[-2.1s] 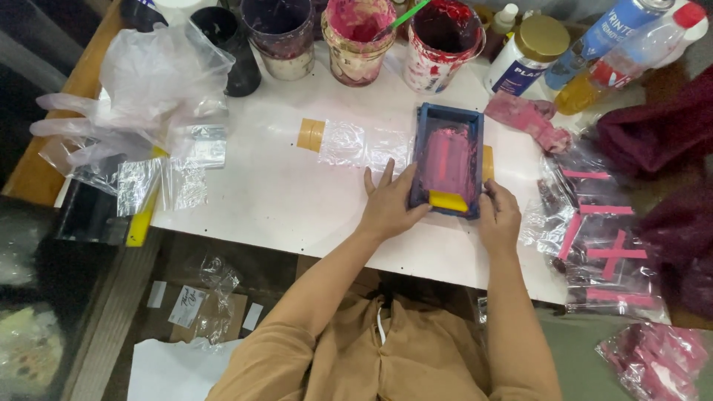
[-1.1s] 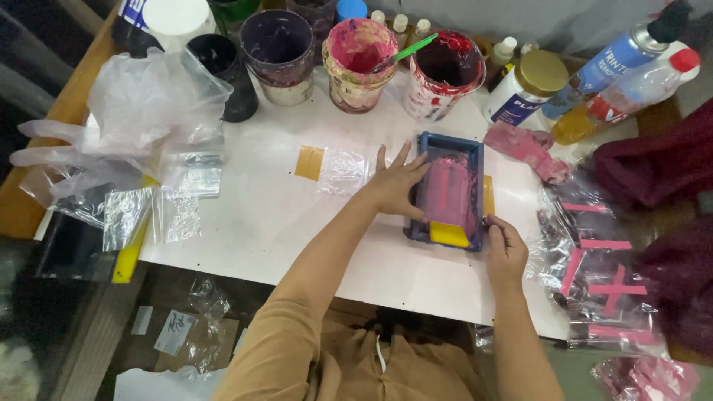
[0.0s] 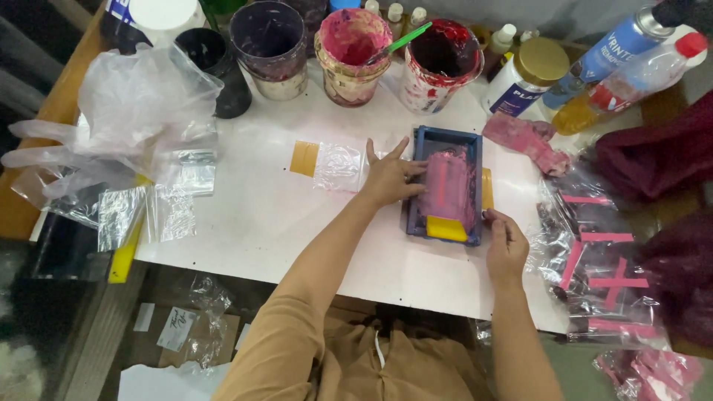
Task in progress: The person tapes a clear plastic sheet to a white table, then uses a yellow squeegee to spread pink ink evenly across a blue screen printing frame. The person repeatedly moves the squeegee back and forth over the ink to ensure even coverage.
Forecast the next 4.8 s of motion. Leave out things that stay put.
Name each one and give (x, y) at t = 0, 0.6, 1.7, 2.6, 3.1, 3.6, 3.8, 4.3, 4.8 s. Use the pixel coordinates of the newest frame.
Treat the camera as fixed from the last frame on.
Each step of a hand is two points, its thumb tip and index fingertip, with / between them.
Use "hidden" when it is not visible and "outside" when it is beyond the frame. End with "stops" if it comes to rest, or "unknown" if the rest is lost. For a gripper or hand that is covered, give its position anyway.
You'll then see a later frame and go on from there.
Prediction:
yellow squeegee: (446, 228) (447, 229) (454, 166) (454, 167) (455, 160) (453, 166) (459, 162) (459, 195) (455, 215)
left hand: (429, 189)/(427, 171) (426, 199)/(427, 173) stops
right hand: (500, 221)/(488, 212) (442, 247)/(449, 225) (457, 168)/(456, 163) (460, 170)/(463, 170) (458, 158)/(463, 163) (456, 164)/(463, 172) (466, 160)/(469, 167) (468, 197)/(467, 194) (459, 215)/(460, 212)

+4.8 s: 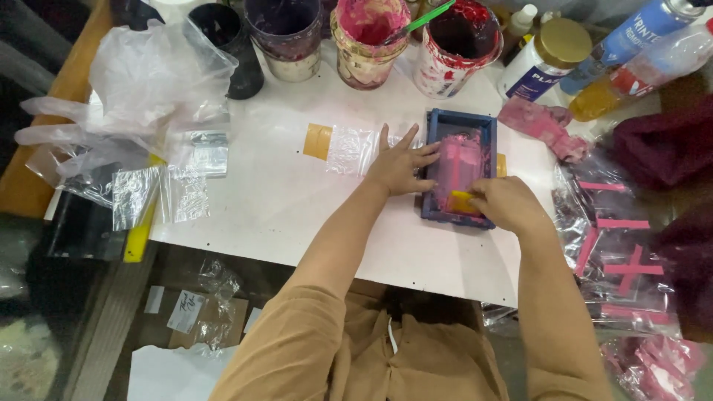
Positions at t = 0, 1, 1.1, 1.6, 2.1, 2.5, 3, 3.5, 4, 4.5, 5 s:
yellow squeegee: (466, 202) (462, 158) (463, 159) (469, 149) (460, 161) (470, 137) (461, 148) (455, 181) (464, 183) (460, 163) (460, 131)
right hand: (471, 201)/(471, 199) (468, 159)/(468, 153) (473, 158)/(472, 151) (480, 153)/(478, 148) (468, 159)/(468, 152) (478, 139)/(476, 132) (467, 145)/(461, 147) (466, 184)/(458, 187) (478, 185)/(471, 183) (468, 161)/(464, 153) (467, 130)/(463, 122)

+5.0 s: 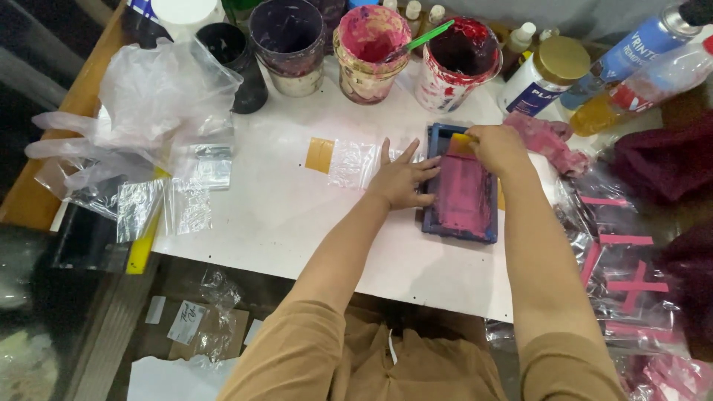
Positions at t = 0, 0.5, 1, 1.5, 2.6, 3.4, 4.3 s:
yellow squeegee: (463, 145) (460, 160) (458, 211) (472, 187) (471, 164) (501, 190) (500, 203)
right hand: (470, 144)/(466, 136) (472, 157)/(468, 162) (469, 214)/(466, 217) (482, 190)/(476, 181) (483, 166)/(481, 161) (496, 198)/(507, 192) (493, 210)/(504, 201)

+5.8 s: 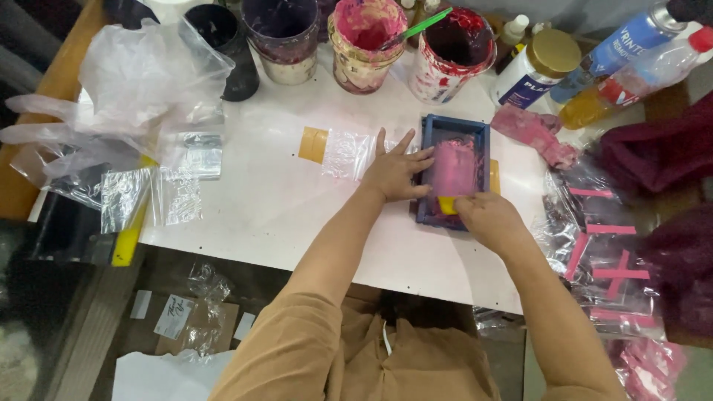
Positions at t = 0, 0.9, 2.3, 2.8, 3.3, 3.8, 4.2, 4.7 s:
yellow squeegee: (452, 205) (454, 153) (457, 146) (454, 144) (451, 155) (447, 204) (461, 150) (456, 142)
right hand: (464, 212)/(465, 211) (462, 151)/(459, 155) (464, 146)/(460, 143) (459, 142)/(458, 144) (460, 151)/(457, 158) (457, 205)/(452, 207) (470, 154)/(465, 146) (463, 143)/(459, 135)

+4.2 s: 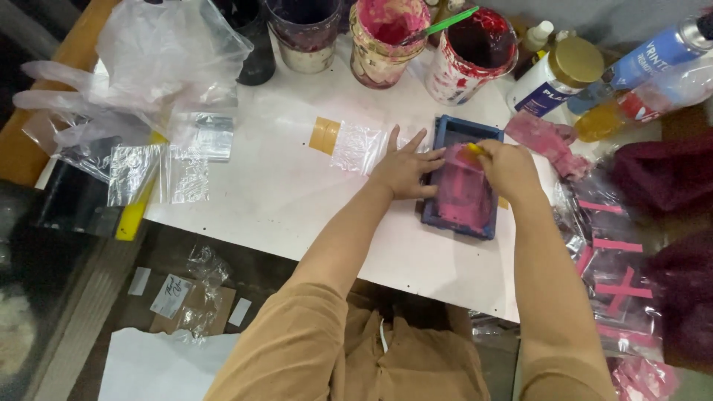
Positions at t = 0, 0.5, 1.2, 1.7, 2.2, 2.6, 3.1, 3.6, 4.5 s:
yellow squeegee: (474, 153) (468, 144) (465, 153) (457, 193) (473, 176) (473, 147) (467, 147) (464, 156) (457, 212)
right hand: (481, 158)/(478, 150) (475, 146)/(472, 138) (469, 155)/(473, 154) (468, 196)/(464, 199) (477, 179)/(474, 172) (480, 149)/(476, 141) (472, 149)/(470, 140) (466, 158)/(461, 152) (462, 216)/(461, 217)

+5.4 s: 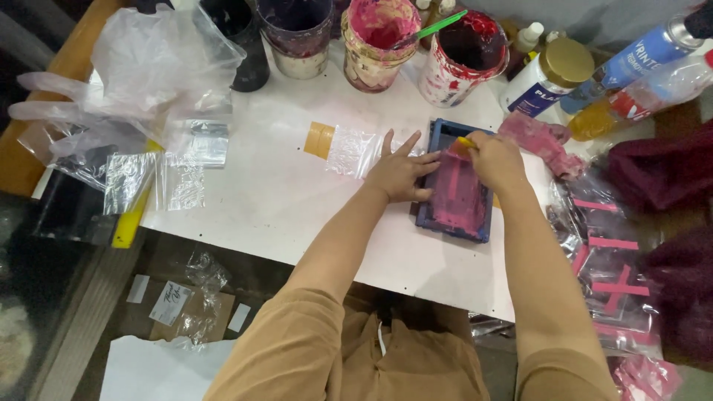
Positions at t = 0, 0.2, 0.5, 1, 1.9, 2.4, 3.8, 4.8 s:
yellow squeegee: (465, 147) (462, 150) (460, 156) (452, 203) (458, 226) stops
left hand: (431, 193)/(442, 164) (430, 193)/(441, 164) (430, 193)/(441, 163) (434, 194)/(444, 162) (418, 165)/(426, 147) (416, 184)/(410, 160) (414, 187)/(406, 163) (413, 186)/(405, 163)
right hand: (470, 149)/(469, 142) (466, 152)/(464, 145) (464, 159)/(460, 151) (458, 205)/(452, 202) (495, 212)/(499, 209) (475, 214)/(486, 209) (482, 216)/(485, 211) (483, 216)/(485, 213)

